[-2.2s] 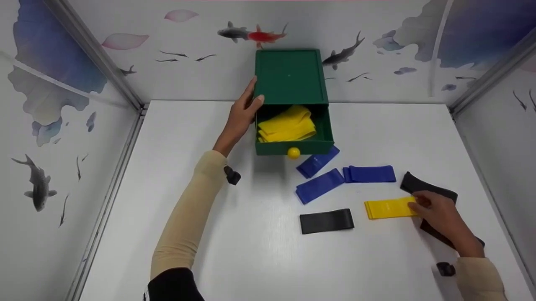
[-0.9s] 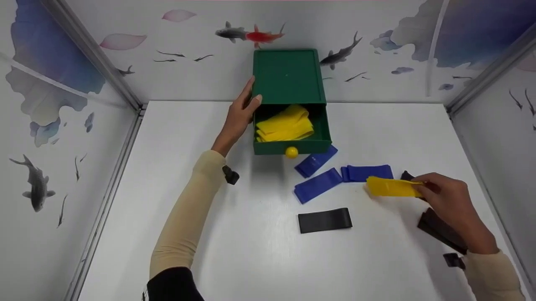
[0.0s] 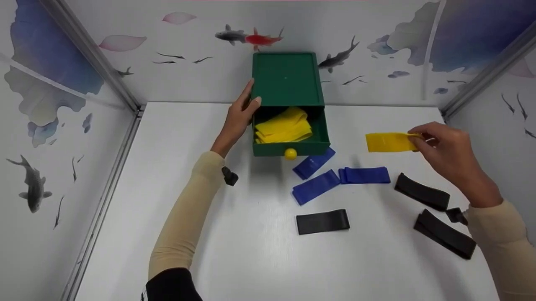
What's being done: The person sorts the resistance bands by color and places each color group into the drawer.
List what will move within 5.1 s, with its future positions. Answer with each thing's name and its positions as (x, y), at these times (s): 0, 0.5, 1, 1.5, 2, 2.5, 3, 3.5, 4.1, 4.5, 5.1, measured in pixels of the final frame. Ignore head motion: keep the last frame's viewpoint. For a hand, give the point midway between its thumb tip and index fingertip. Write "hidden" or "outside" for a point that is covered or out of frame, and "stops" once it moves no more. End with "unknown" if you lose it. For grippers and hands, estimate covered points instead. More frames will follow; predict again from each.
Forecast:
yellow resistance band: (393, 142) (376, 119) (358, 100) (328, 97) (284, 115) (275, 122) (281, 129) (282, 129) stops
right hand: (412, 139) (397, 113) (375, 92) (344, 90) (300, 108) (291, 113) (297, 124) (302, 126) (307, 129) (314, 133) (309, 158)

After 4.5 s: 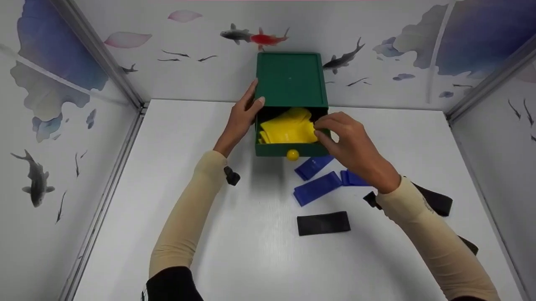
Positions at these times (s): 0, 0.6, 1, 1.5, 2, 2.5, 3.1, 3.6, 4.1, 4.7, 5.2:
green drawer with yellow knob: (293, 139) (293, 139) (293, 139) (293, 139) (293, 138) (294, 133) (292, 124) (292, 118) (291, 115) stops
right hand: (317, 135) (311, 159) (303, 163) (297, 161) (296, 159) (296, 152) (295, 139) (294, 131) (294, 127) stops

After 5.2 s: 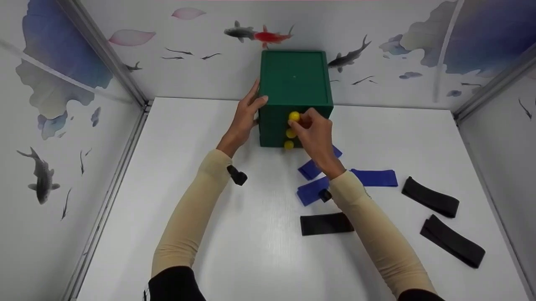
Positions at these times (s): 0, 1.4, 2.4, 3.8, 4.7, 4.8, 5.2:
green drawer with yellow knob: (290, 130) (290, 130) (290, 130) (292, 133) (292, 144) (292, 146) (292, 149)
right hand: (297, 122) (308, 149) (304, 142) (295, 142) (295, 163) (295, 165) (295, 172)

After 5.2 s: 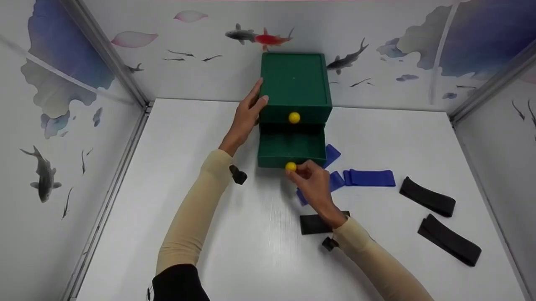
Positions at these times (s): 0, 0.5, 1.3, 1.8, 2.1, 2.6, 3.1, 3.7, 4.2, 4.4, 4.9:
black resistance band: (319, 224) (319, 224) (319, 224) (319, 224) (319, 224) (319, 224) (319, 224) (319, 224) (327, 226) (329, 227) (336, 219)
right hand: (295, 172) (295, 178) (294, 180) (295, 179) (296, 180) (297, 179) (322, 189) (349, 207) (346, 219) (344, 221) (343, 210)

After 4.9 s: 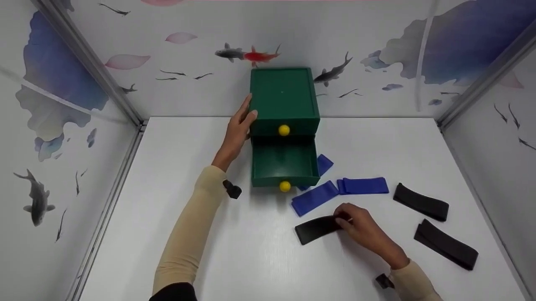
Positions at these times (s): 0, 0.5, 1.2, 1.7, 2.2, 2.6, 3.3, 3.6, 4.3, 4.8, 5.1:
black resistance band: (320, 227) (324, 226) (339, 205) (335, 184) (311, 170) (290, 163) (267, 161) (269, 155) (274, 151) stops
right hand: (338, 219) (340, 218) (353, 203) (354, 181) (331, 161) (308, 156) (281, 151) (285, 142) (289, 143) stops

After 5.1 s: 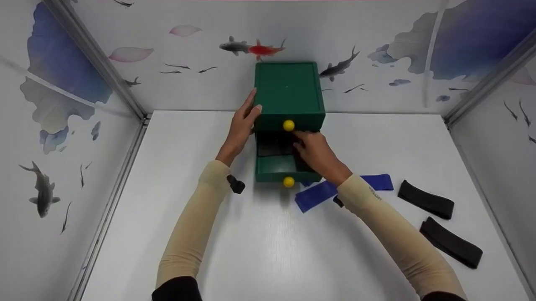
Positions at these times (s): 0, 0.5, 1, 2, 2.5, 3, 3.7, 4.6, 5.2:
black resistance band: (426, 200) (426, 200) (426, 200) (426, 200) (426, 200) (416, 201) (415, 200) (410, 189) (374, 180)
right hand: (295, 140) (320, 141) (366, 153) (428, 186) (444, 197) (452, 204) (451, 205) (454, 184) (422, 166)

